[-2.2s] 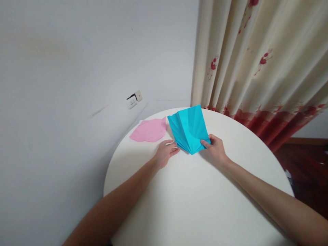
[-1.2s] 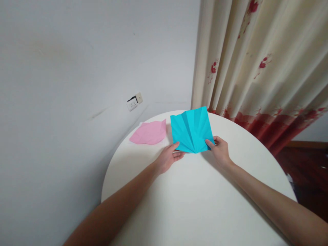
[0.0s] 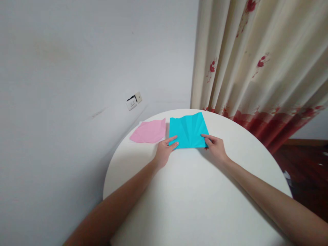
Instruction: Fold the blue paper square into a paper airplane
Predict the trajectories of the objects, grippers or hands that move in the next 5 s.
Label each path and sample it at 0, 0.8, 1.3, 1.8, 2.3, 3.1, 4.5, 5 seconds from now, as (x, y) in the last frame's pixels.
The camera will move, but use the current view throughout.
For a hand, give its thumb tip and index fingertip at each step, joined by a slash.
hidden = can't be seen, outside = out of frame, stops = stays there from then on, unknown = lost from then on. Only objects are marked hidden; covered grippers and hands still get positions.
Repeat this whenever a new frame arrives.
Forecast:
blue paper square: (188, 132) (188, 136) (189, 129) (189, 134) (189, 138) (193, 139) (193, 148) (192, 138)
right hand: (204, 137)/(200, 136) (203, 138)/(202, 134) (204, 138)/(202, 133) (201, 142)/(200, 133) (204, 142)/(200, 138) (207, 141)/(203, 133) (208, 134)/(207, 133) (206, 137)/(208, 130)

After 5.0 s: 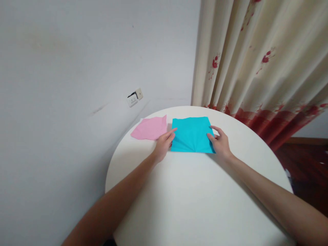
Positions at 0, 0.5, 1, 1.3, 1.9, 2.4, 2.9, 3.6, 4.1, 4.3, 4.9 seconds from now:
blue paper square: (192, 135) (194, 137) (160, 107) (150, 122) (153, 123) (157, 122) (151, 124) stops
right hand: (206, 133)/(209, 127) (209, 131)/(212, 125) (203, 138)/(205, 128) (203, 141)/(201, 133) (202, 141)/(200, 135) (203, 141)/(198, 139) (197, 142)/(195, 133) (193, 140)/(193, 133) (195, 141)/(193, 135) stops

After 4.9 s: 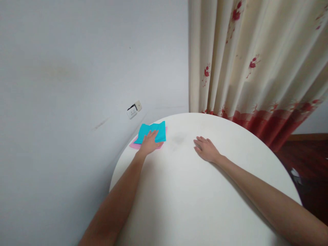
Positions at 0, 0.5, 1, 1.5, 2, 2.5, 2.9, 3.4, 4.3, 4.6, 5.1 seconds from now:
blue paper square: (152, 133) (151, 132) (151, 132) (160, 115) (192, 137) (193, 140) (192, 140) (200, 156) (195, 152) (194, 150) (193, 149)
left hand: (162, 142)/(158, 131) (162, 142)/(157, 132) (157, 137)/(157, 134) (153, 126)/(156, 135) (173, 132)/(177, 135) (179, 136)/(181, 142) (181, 144)/(187, 139) (181, 159)/(191, 162) (190, 159)/(193, 149) (190, 153)/(192, 144) (190, 152)/(191, 143)
right hand: (196, 148)/(194, 142) (196, 147)/(194, 141) (196, 147)/(194, 141) (196, 148)/(194, 142) (229, 127)/(223, 121) (185, 158)/(183, 150) (192, 145)/(188, 148) (205, 137)/(202, 138) (193, 150)/(192, 141) stops

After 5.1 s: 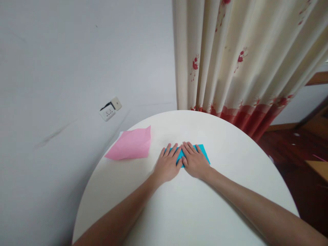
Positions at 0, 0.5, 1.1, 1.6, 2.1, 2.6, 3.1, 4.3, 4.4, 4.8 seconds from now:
left hand: (181, 160)/(181, 148) (179, 158)/(180, 147) (176, 159)/(169, 146) (171, 157)/(171, 143) (179, 162)/(180, 150) (178, 162)/(178, 149) (178, 162)/(178, 149) (175, 159)/(175, 148) (175, 159)/(174, 148) (175, 159)/(172, 147)
right hand: (182, 157)/(182, 146) (181, 158)/(180, 146) (180, 158)/(180, 146) (181, 158)/(180, 146) (181, 160)/(179, 148) (194, 155)/(198, 142) (192, 147)/(194, 135) (177, 159)/(177, 147) (177, 159)/(177, 147) (186, 155)/(187, 144)

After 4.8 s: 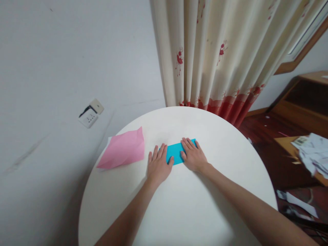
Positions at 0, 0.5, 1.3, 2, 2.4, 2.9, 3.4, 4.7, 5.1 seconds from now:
right hand: (181, 152)/(181, 141) (197, 141)/(199, 133) (173, 156)/(170, 145) (195, 146)/(195, 136) (175, 152)/(171, 140) (170, 156)/(168, 144) (171, 157)/(167, 145) (185, 151)/(181, 139) (176, 157)/(172, 146)

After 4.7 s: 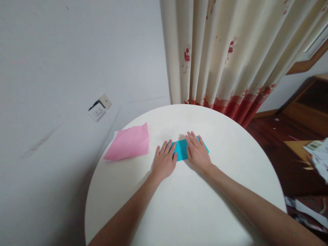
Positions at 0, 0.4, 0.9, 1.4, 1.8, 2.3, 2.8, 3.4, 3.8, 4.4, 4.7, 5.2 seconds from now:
left hand: (176, 153)/(176, 143) (175, 154)/(176, 144) (177, 154)/(177, 143) (179, 154)/(180, 143) (179, 153)/(179, 143) (179, 154)/(179, 143) (179, 154)/(178, 143) (179, 154)/(178, 143) (179, 154)/(178, 143) (180, 155)/(179, 143) (179, 155)/(178, 144) (178, 153)/(169, 142)
right hand: (189, 147)/(185, 136) (179, 153)/(176, 143) (179, 153)/(176, 142) (181, 151)/(179, 140) (181, 152)/(177, 141) (181, 151)/(178, 141) (183, 149)/(180, 139) (189, 142)/(193, 133) (182, 149)/(180, 138) (181, 152)/(178, 141) (181, 149)/(181, 139) unknown

